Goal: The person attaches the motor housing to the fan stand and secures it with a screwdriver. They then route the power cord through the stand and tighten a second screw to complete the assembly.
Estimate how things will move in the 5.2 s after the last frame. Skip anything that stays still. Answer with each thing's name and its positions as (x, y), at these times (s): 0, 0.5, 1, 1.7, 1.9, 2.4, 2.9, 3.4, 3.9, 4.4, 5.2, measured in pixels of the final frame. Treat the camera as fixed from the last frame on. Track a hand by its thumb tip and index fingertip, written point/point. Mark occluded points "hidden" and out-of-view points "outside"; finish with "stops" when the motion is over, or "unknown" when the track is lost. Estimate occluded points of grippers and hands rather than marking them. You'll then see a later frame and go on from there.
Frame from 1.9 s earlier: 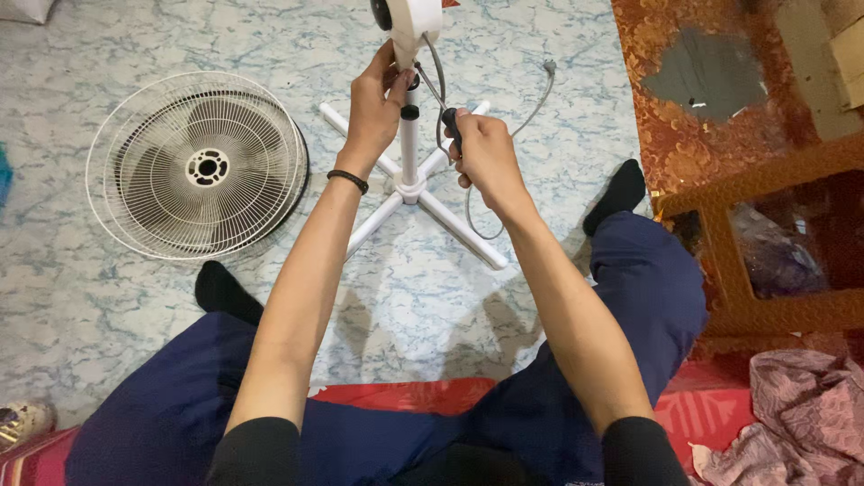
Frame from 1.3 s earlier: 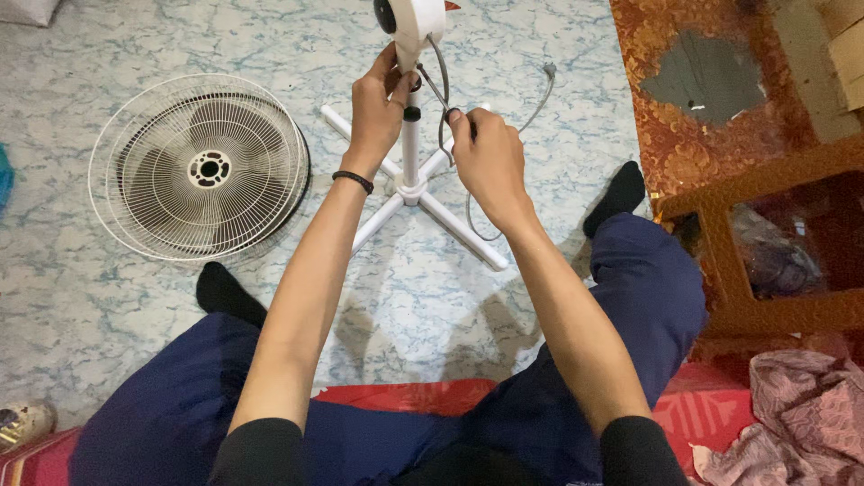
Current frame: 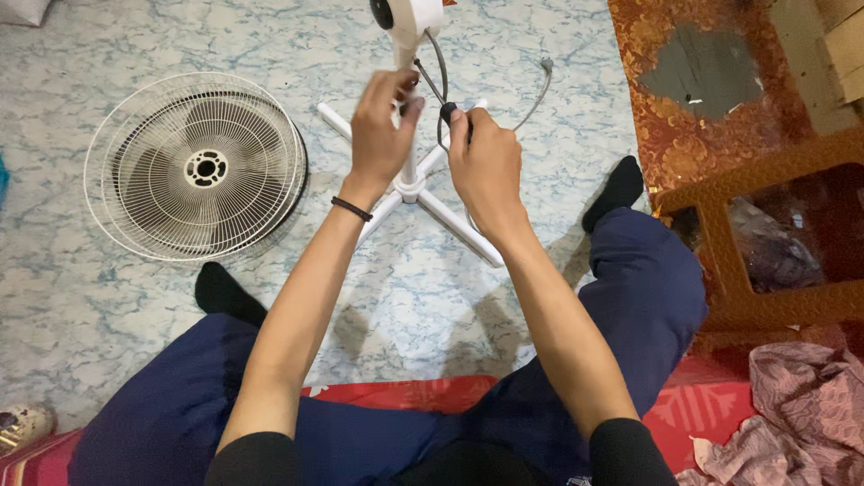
left hand: (422, 106)/(416, 79) (438, 109)/(438, 95) (431, 95)/(431, 87) (431, 90)/(430, 85) (430, 91)/(432, 81) (429, 89)/(431, 81) (426, 93)/(427, 75) (413, 76)/(393, 37) (414, 72)/(402, 42) (415, 66)/(402, 42) (411, 65)/(402, 44)
right hand: (457, 113)/(462, 133) (448, 152)/(472, 127) (457, 142)/(476, 136) (452, 152)/(477, 139) (455, 146)/(474, 143) (455, 149)/(473, 150) (462, 144)/(479, 142) (460, 149)/(485, 129) (452, 143)/(479, 132) stops

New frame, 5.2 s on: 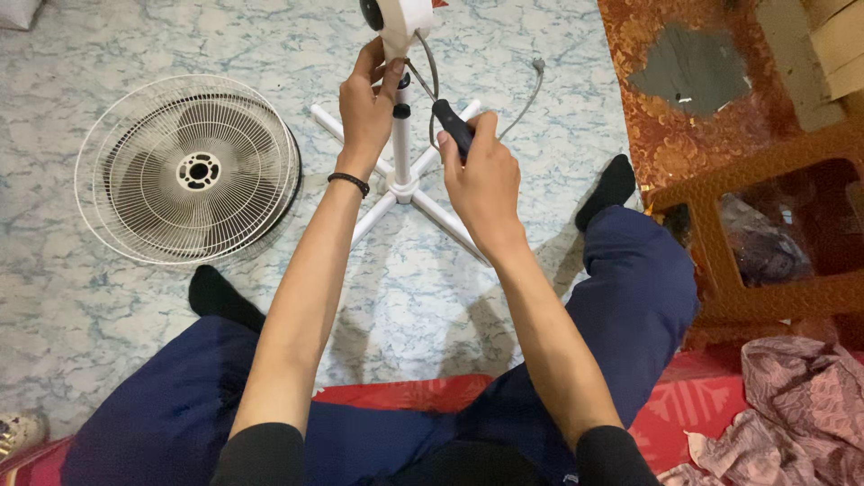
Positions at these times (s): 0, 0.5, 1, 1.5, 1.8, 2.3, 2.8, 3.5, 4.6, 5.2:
left hand: (400, 60)/(390, 39) (400, 63)/(386, 37) (399, 58)/(386, 37) (397, 67)/(384, 36) (397, 70)/(385, 38) (397, 72)/(385, 36) (399, 73)/(383, 34) (396, 81)/(379, 32) (395, 79)/(378, 32) (402, 83)/(380, 33)
right hand: (443, 133)/(469, 131) (440, 136)/(468, 121) (439, 139)/(466, 126) (444, 134)/(469, 126) (449, 122)/(465, 130) (444, 120)/(464, 127) (447, 124)/(468, 130) (441, 131)/(468, 115) stops

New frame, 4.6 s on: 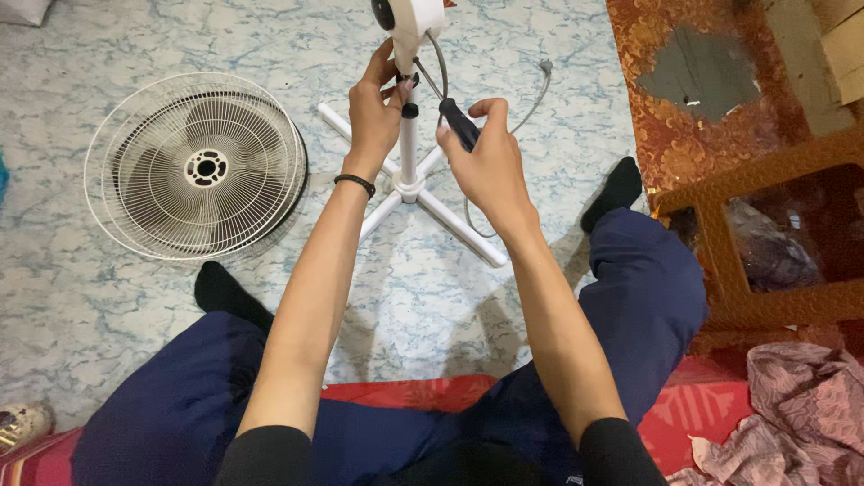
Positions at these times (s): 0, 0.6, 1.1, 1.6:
left hand: (407, 82)/(392, 35) (414, 86)/(395, 37) (411, 110)/(395, 49) (416, 119)/(389, 48)
right hand: (449, 127)/(474, 120) (449, 121)/(474, 116) (458, 116)/(483, 109) (455, 108)/(477, 120)

